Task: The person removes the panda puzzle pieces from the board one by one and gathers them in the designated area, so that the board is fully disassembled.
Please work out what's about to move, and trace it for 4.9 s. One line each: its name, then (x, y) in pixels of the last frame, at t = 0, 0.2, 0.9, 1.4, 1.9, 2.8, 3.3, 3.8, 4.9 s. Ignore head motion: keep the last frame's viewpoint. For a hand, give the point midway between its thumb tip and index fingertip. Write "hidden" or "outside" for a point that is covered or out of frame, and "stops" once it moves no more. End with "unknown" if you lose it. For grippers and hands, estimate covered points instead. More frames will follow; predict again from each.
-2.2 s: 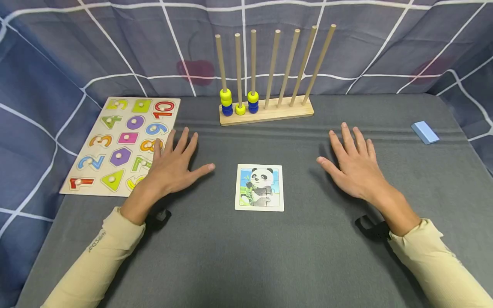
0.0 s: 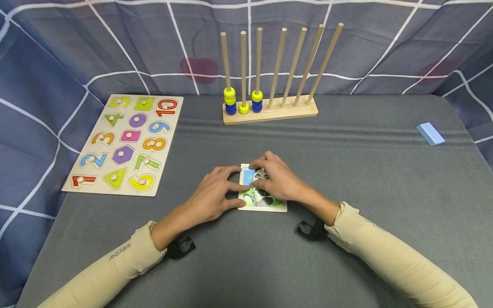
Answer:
blue sky corner puzzle piece: (250, 175) (250, 174) (249, 175) (250, 174) (250, 173) (250, 174) (250, 174) (250, 174) (282, 176)
right hand: (249, 177) (249, 178) (246, 176) (247, 176) (247, 175) (249, 173) (249, 173) (249, 172) (282, 173)

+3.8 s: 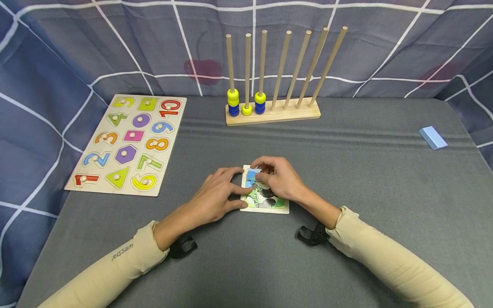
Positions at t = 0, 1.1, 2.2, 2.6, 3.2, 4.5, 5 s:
blue sky corner puzzle piece: (253, 175) (284, 177) (305, 175) (306, 175) (306, 176) hidden (307, 176)
right hand: (252, 173) (285, 174) (306, 175) (306, 175) (306, 175) (268, 177) (256, 180)

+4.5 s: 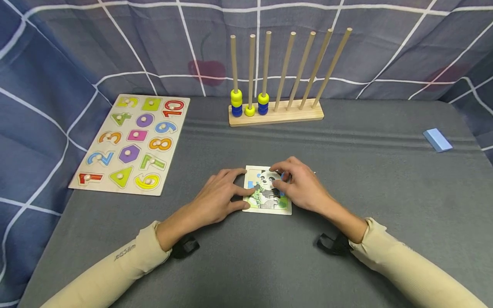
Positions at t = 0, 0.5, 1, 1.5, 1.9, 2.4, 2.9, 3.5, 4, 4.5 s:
white panda face puzzle piece: (267, 175) (267, 175) (266, 176) (267, 177) (267, 176) (268, 175) (266, 175) (272, 174) (293, 176) (319, 178)
right hand: (270, 178) (258, 180) (258, 181) (258, 181) (261, 178) (263, 175) (263, 174) (270, 174) (292, 176) (317, 178)

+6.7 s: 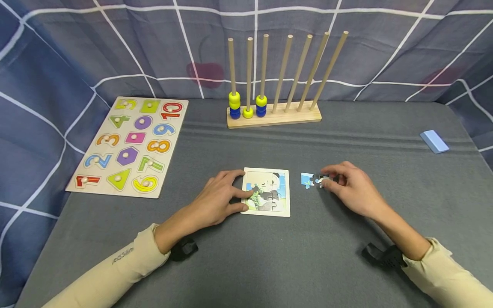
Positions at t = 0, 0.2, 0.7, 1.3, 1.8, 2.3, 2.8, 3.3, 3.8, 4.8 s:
right hand: (321, 178) (312, 179) (282, 178) (273, 181) (273, 182) (273, 181) (274, 181) (274, 179) (277, 178) (285, 182)

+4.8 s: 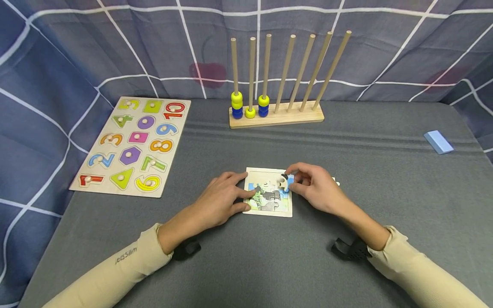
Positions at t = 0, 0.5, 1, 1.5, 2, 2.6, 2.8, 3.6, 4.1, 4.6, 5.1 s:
panda ear and sky corner puzzle piece: (286, 181) (309, 183) (340, 182) (349, 184) stops
right hand: (287, 182) (309, 184) (340, 182) (351, 184) (350, 184) (349, 183) (349, 184) (335, 175) (282, 181) (258, 191) (258, 195)

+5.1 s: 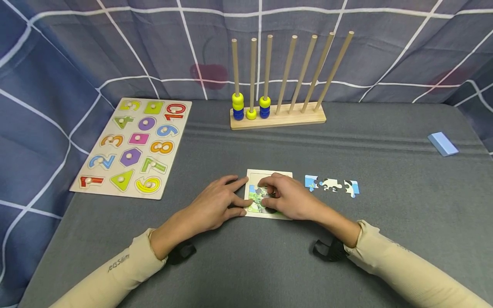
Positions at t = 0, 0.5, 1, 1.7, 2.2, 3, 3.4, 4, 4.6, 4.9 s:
green bamboo and sky puzzle piece: (255, 192) (255, 193) (256, 193) (259, 189) (283, 192) (312, 198) stops
right hand: (258, 197) (259, 195) (261, 194) (263, 191) (290, 190) (319, 198) (318, 200) stops

